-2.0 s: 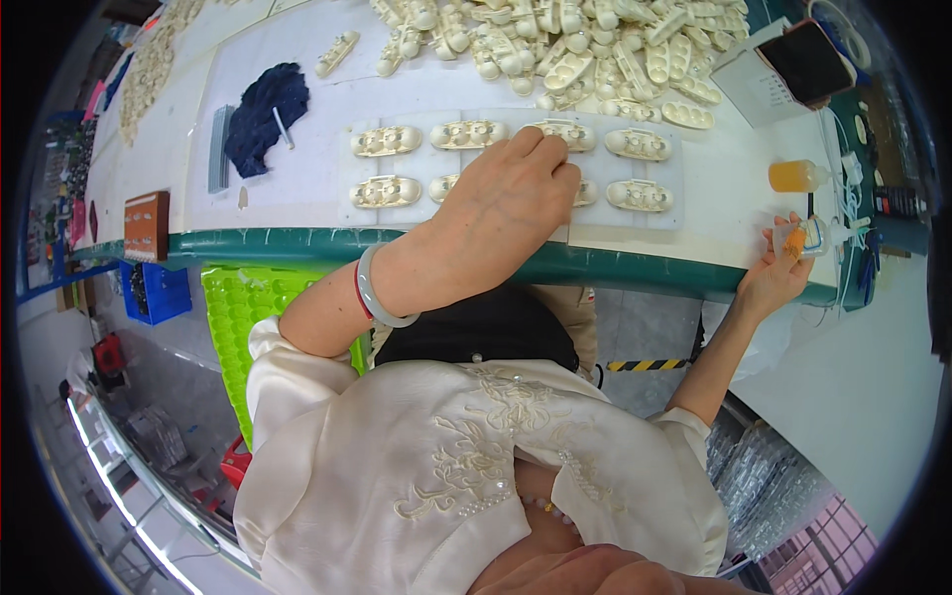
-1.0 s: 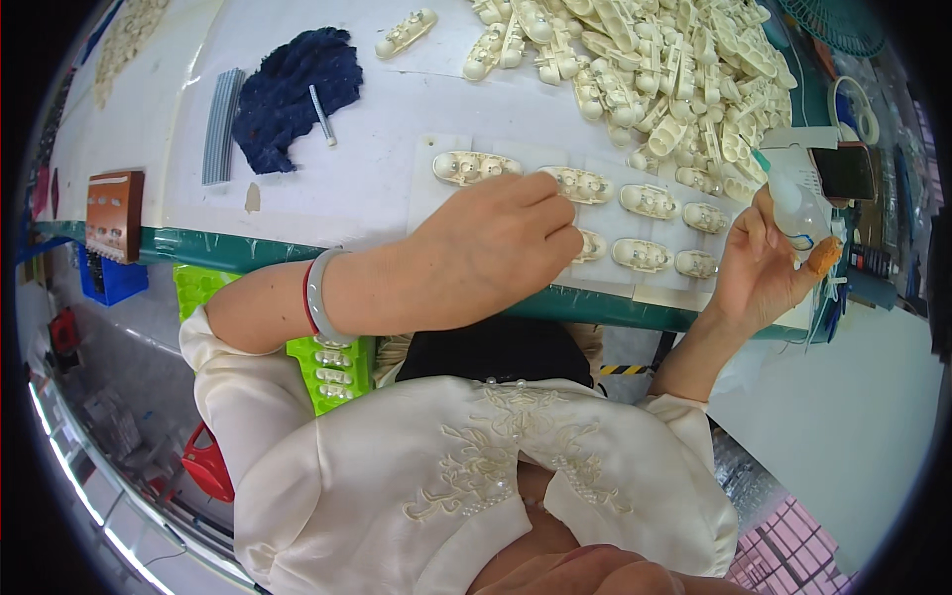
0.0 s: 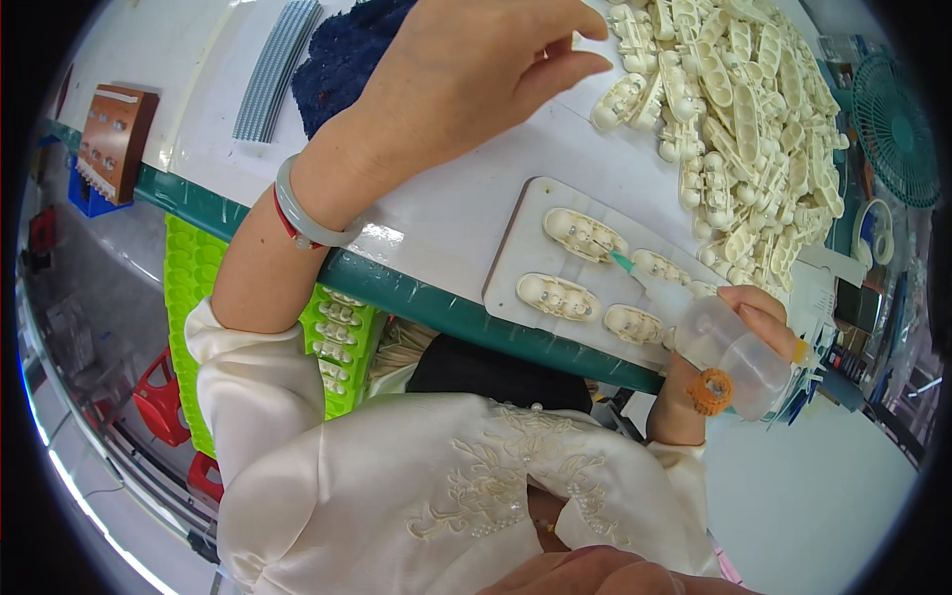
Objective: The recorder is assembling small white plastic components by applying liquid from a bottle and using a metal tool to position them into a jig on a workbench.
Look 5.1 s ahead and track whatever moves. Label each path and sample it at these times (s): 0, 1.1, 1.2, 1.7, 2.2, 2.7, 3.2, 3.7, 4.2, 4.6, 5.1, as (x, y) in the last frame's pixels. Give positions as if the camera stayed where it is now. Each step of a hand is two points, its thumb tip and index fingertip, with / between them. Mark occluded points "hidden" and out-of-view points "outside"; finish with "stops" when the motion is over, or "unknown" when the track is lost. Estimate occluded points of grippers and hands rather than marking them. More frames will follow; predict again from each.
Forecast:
clear squeeze bottle with green nozzle: (726, 351) (731, 357) (739, 368) (710, 359) (726, 393) (737, 400) (732, 392) (746, 401) (751, 406) (766, 415) (756, 406)
left hand: (592, 57)/(591, 28) (584, 90)/(589, 64) (583, 87)/(588, 61) (575, 55)/(579, 29) (555, 57)/(565, 32) (547, 55)/(553, 34) (543, 52)/(548, 29) (516, 37)/(523, 18) (509, 16)/(514, 2) outside outside
right hand: (705, 321)/(745, 312) (705, 339)/(748, 318) (718, 345)/(760, 331) (683, 342)/(726, 326) (711, 351)/(747, 366) (719, 384)/(752, 378) (722, 377)/(744, 369) (746, 373)/(756, 375) (746, 402)/(759, 379) (770, 416)/(772, 396) (762, 403)/(768, 385)

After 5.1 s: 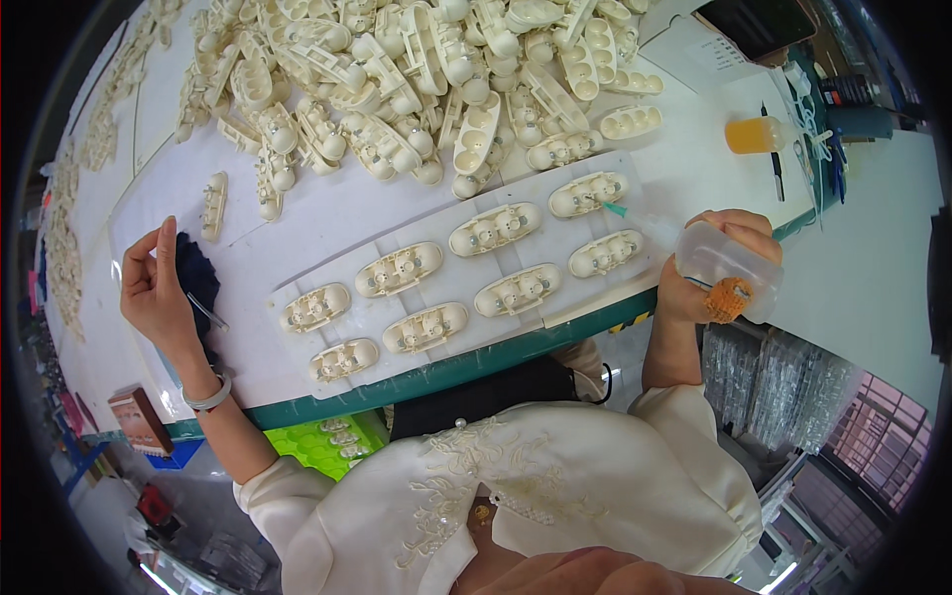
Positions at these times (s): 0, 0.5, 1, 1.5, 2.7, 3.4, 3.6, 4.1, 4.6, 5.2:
clear squeeze bottle with green nozzle: (724, 268) (738, 264) (593, 370) (448, 421) (571, 380) (608, 363) (677, 332) (691, 322) (708, 314) (731, 295)
left hand: (166, 227)/(163, 230) (159, 223)/(156, 248) (179, 204)/(167, 250) (165, 215)/(159, 264) (185, 215)/(175, 264) (172, 216)/(158, 284) (144, 228)/(160, 282) (122, 242)/(157, 268) (148, 219)/(158, 193) (135, 237)/(169, 274)
right hand: (724, 263)/(730, 224) (742, 266)/(741, 223) (625, 459)/(610, 327) (442, 383)/(475, 359) (540, 354)/(589, 325) (594, 367)/(620, 308) (682, 368)/(680, 283) (681, 363)/(694, 268) (703, 333)/(708, 259) (743, 316)/(732, 255)

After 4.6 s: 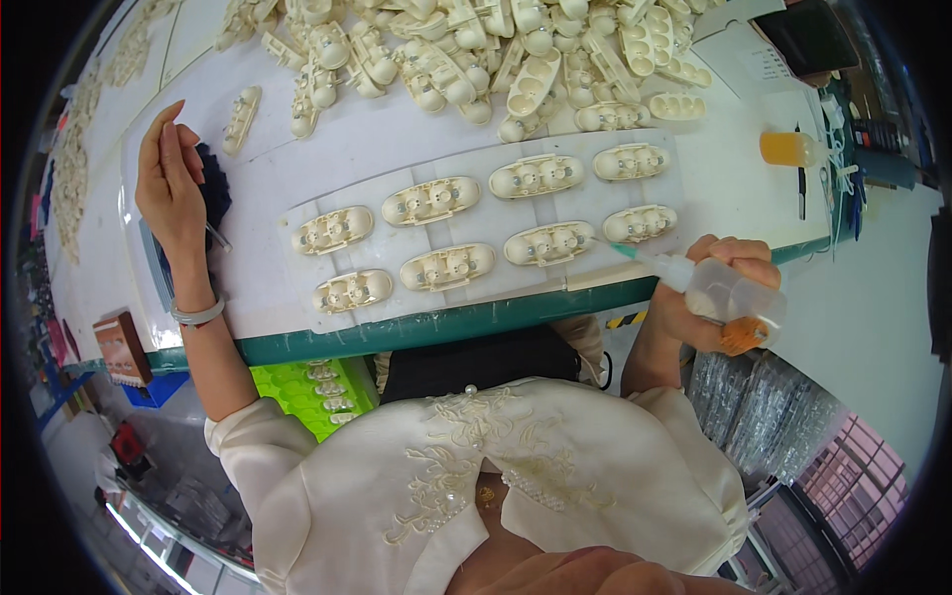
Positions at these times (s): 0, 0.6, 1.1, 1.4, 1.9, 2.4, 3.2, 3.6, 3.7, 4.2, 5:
clear squeeze bottle with green nozzle: (732, 300) (752, 290) (759, 290) (760, 292) (763, 231) (772, 143) (769, 192) stops
flat bundle of silver metal rods: (155, 271) (155, 271) (155, 271) (155, 271) (155, 271) (155, 271) (152, 262) (162, 249) (165, 239) (182, 225) (192, 209)
left hand: (168, 127)/(184, 103) (151, 143)/(179, 187) (160, 135)/(184, 118) (162, 133)/(169, 104) (187, 147)/(182, 106) (279, 115)/(246, 70) (138, 254)/(133, 249) (173, 268)/(159, 267) (182, 265)/(163, 264) (184, 281)/(175, 275) (167, 215)/(169, 212)
right hand: (726, 317)/(734, 250) (761, 312)/(754, 254) (776, 320)/(760, 260) (777, 320)/(761, 262) (779, 243)/(793, 212) (750, 141)/(780, 127) (509, 242)/(491, 201) (230, 221)/(195, 203) (208, 206)/(182, 195) (183, 199)/(168, 178) (189, 189)/(170, 171)

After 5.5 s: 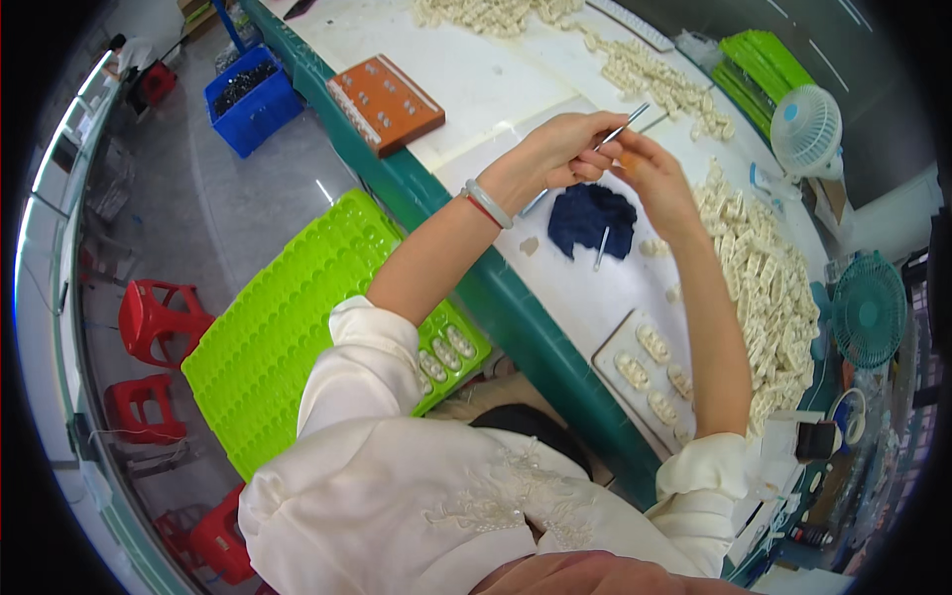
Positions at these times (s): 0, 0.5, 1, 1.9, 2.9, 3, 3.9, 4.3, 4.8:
long silver metal rod: (619, 128) (675, 214) (706, 316) (771, 358) (716, 324) (721, 316) (753, 393) (751, 398) (748, 403)
short silver metal rod: (601, 247) hidden hidden (718, 293) (706, 278) (710, 259) hidden hidden hidden
left hand: (621, 117)/(625, 140) (675, 205)/(678, 230) (586, 232)/(587, 222) (707, 280)/(718, 292) (715, 296)/(720, 312) (718, 286)/(719, 305) (736, 429)/(732, 425) (732, 429)/(730, 420) (726, 430)/(728, 423)
right hand: (618, 156)/(606, 137) (685, 212)/(668, 209) (708, 319)/(694, 300) (776, 346)/(752, 333) (738, 375)/(724, 344) (743, 391)/(734, 363) (708, 449)/(722, 430) stops

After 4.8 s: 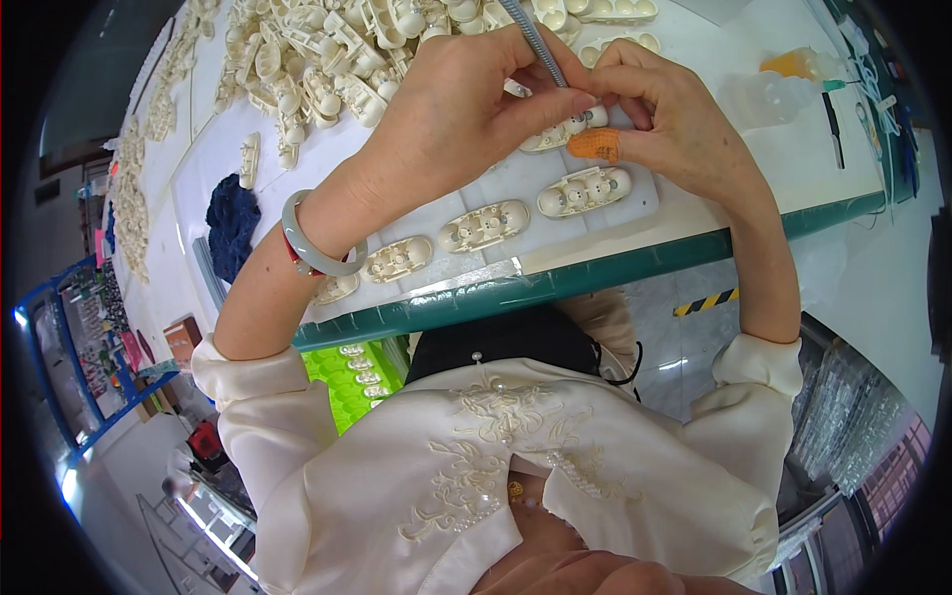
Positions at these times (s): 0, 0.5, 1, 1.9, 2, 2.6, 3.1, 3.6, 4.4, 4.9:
long silver metal rod: (531, 33) (545, 47) (533, 55) (509, 71) (516, 69) (470, 82) (436, 94) (395, 101) (440, 107) (439, 112)
left hand: (564, 106)/(559, 90) (562, 112)/(574, 101) (519, 51)/(505, 34) (536, 118)/(529, 101) (548, 115)/(537, 97) (458, 77)/(447, 60) (472, 122)/(463, 109) (428, 132)/(426, 117) (467, 139)/(453, 120) (469, 147)/(455, 128)
right hand: (585, 150)/(588, 105) (614, 104)/(583, 100) (583, 108)/(587, 106) (582, 106)/(562, 108) (592, 107)/(573, 109) (559, 106)/(560, 110) (578, 100)/(564, 101) (541, 98)/(541, 97) (575, 101)/(570, 106) (494, 128)/(502, 134)

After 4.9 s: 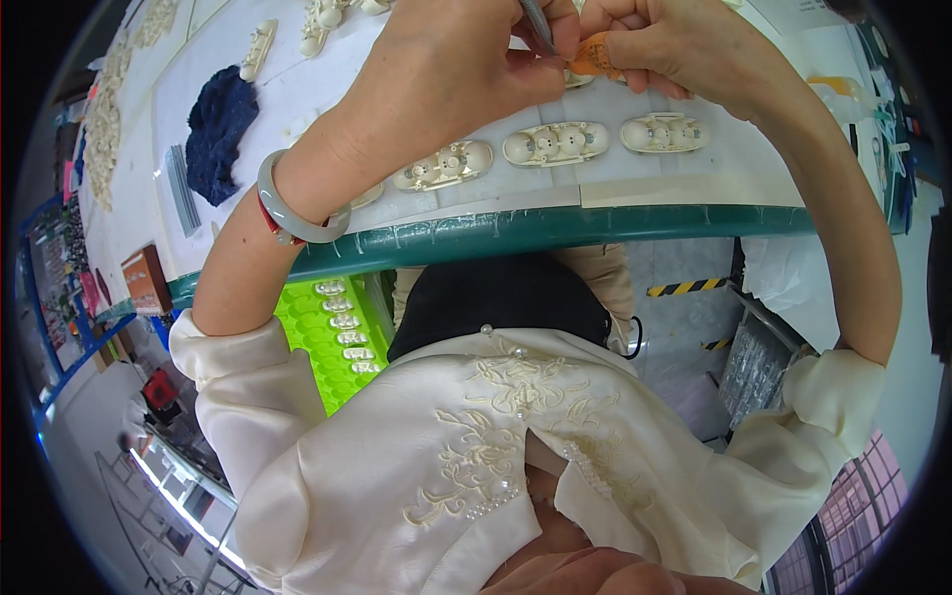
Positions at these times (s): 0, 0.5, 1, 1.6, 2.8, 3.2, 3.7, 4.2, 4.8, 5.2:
long silver metal rod: (535, 18) (495, 21) (495, 26) (387, 38) (379, 42) (312, 59) (346, 55) (359, 58) (357, 57) (276, 98)
left hand: (557, 63)/(550, 38) (513, 44)/(502, 33) (540, 62)/(533, 49) (430, 59)/(416, 42) (423, 98)/(420, 85) (355, 76)/(342, 65) (390, 90)/(381, 80) (398, 100)/(393, 91) (393, 104)/(388, 94) (309, 103)/(298, 96)
right hand: (582, 53)/(581, 63) (578, 52)/(605, 66) (595, 64)/(577, 63) (543, 59)/(554, 65) (449, 74)/(451, 81) (454, 78)/(464, 85) (472, 56)/(475, 67) (463, 73)/(463, 78) (448, 74)/(456, 83) (446, 69)/(443, 76)

